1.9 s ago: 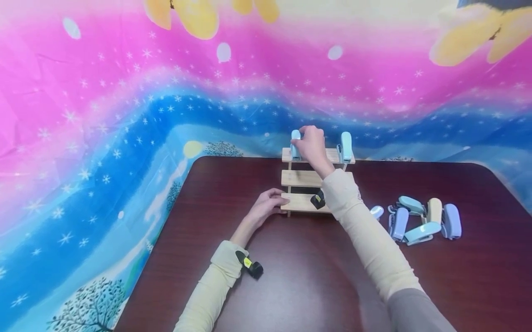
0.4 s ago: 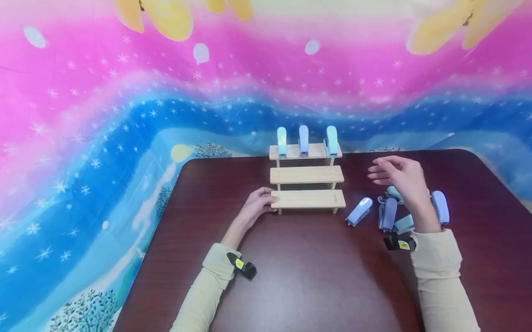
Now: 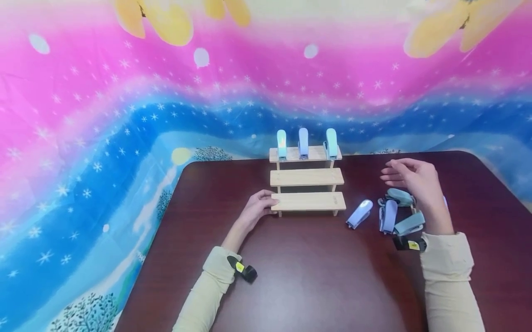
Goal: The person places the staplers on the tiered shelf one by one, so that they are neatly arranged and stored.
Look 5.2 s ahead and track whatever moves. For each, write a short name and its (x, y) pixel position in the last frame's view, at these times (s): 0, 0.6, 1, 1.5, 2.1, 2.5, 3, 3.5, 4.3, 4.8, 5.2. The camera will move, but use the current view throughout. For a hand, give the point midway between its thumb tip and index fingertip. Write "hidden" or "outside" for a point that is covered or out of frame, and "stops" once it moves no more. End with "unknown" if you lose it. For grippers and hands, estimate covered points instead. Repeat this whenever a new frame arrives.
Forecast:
mint green stapler: (399, 197) (399, 197) (399, 197) (398, 197) (395, 200) (395, 200) (397, 191) (388, 178) (378, 176) (376, 176) (373, 175)
right hand: (393, 163) (404, 165) (404, 171) (400, 185) (397, 188) (399, 195) (401, 184) (393, 167) (385, 165) (383, 165) (379, 164)

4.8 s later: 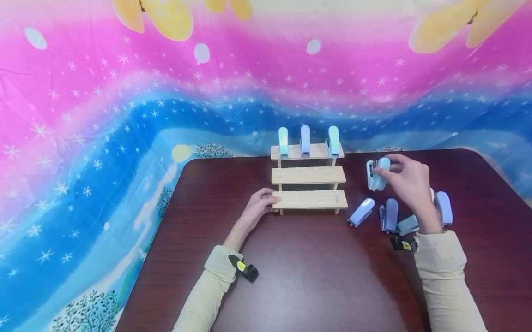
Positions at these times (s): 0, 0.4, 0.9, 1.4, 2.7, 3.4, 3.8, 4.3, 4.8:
mint green stapler: (379, 174) (376, 174) (370, 174) (359, 174) (342, 170) stops
right hand: (386, 163) (382, 162) (377, 161) (366, 161) (349, 160) (352, 156) (367, 152) (378, 150) (384, 152)

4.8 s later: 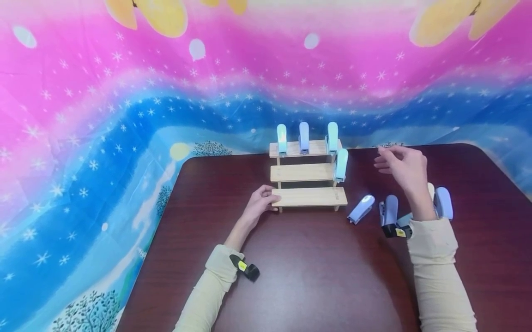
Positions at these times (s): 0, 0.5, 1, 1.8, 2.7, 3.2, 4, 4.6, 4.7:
lavender stapler: (389, 210) (389, 210) (389, 210) (392, 212) (391, 203) (391, 195) (393, 165) (374, 158) (372, 158)
right hand: (384, 148) (391, 155) (395, 175) (387, 201) (390, 194) (394, 186) (399, 154) (380, 145) (378, 144)

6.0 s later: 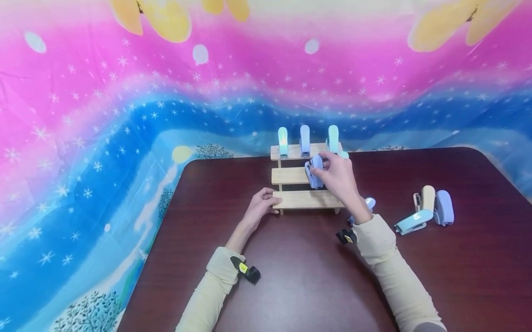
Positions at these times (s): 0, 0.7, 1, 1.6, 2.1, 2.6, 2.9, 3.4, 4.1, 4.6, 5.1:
mint green stapler: (413, 221) (413, 221) (413, 221) (413, 221) (413, 221) (413, 221) (413, 221) (413, 221) (401, 211) (397, 204) (396, 201)
right hand: (318, 163) (311, 162) (310, 162) (309, 161) (321, 158) (350, 160) (363, 164) (386, 181) (406, 199) (399, 200) (399, 199)

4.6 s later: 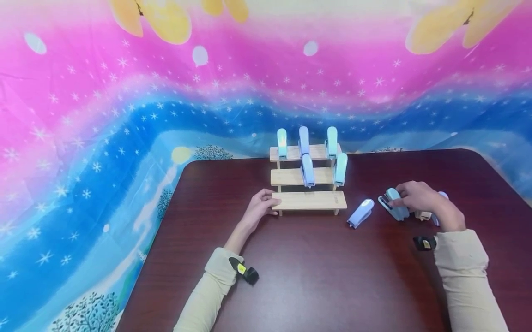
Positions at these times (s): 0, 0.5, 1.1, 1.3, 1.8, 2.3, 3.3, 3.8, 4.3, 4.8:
mint green stapler: (395, 205) (394, 202) (398, 191) (399, 189) (398, 182) (391, 166) (353, 156) (333, 159) (314, 163) (298, 170)
right hand: (398, 201) (397, 200) (402, 187) (404, 183) (403, 175) (397, 158) (360, 144) (339, 147) (318, 153) (300, 160)

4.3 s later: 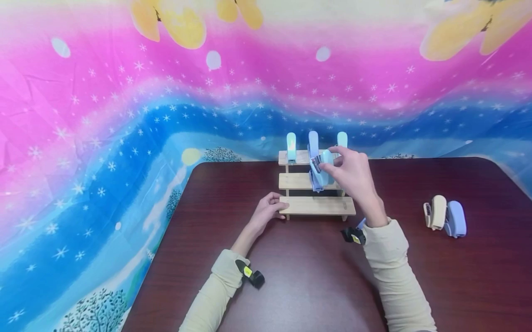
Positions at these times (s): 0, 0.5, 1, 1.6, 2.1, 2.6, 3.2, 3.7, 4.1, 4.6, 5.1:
mint green stapler: (323, 168) (308, 175) (299, 179) (296, 178) stops
right hand: (327, 158) (309, 164) (300, 173) (296, 176) (294, 172) (295, 172) (324, 165) (359, 166) (379, 167) (408, 166) (426, 166)

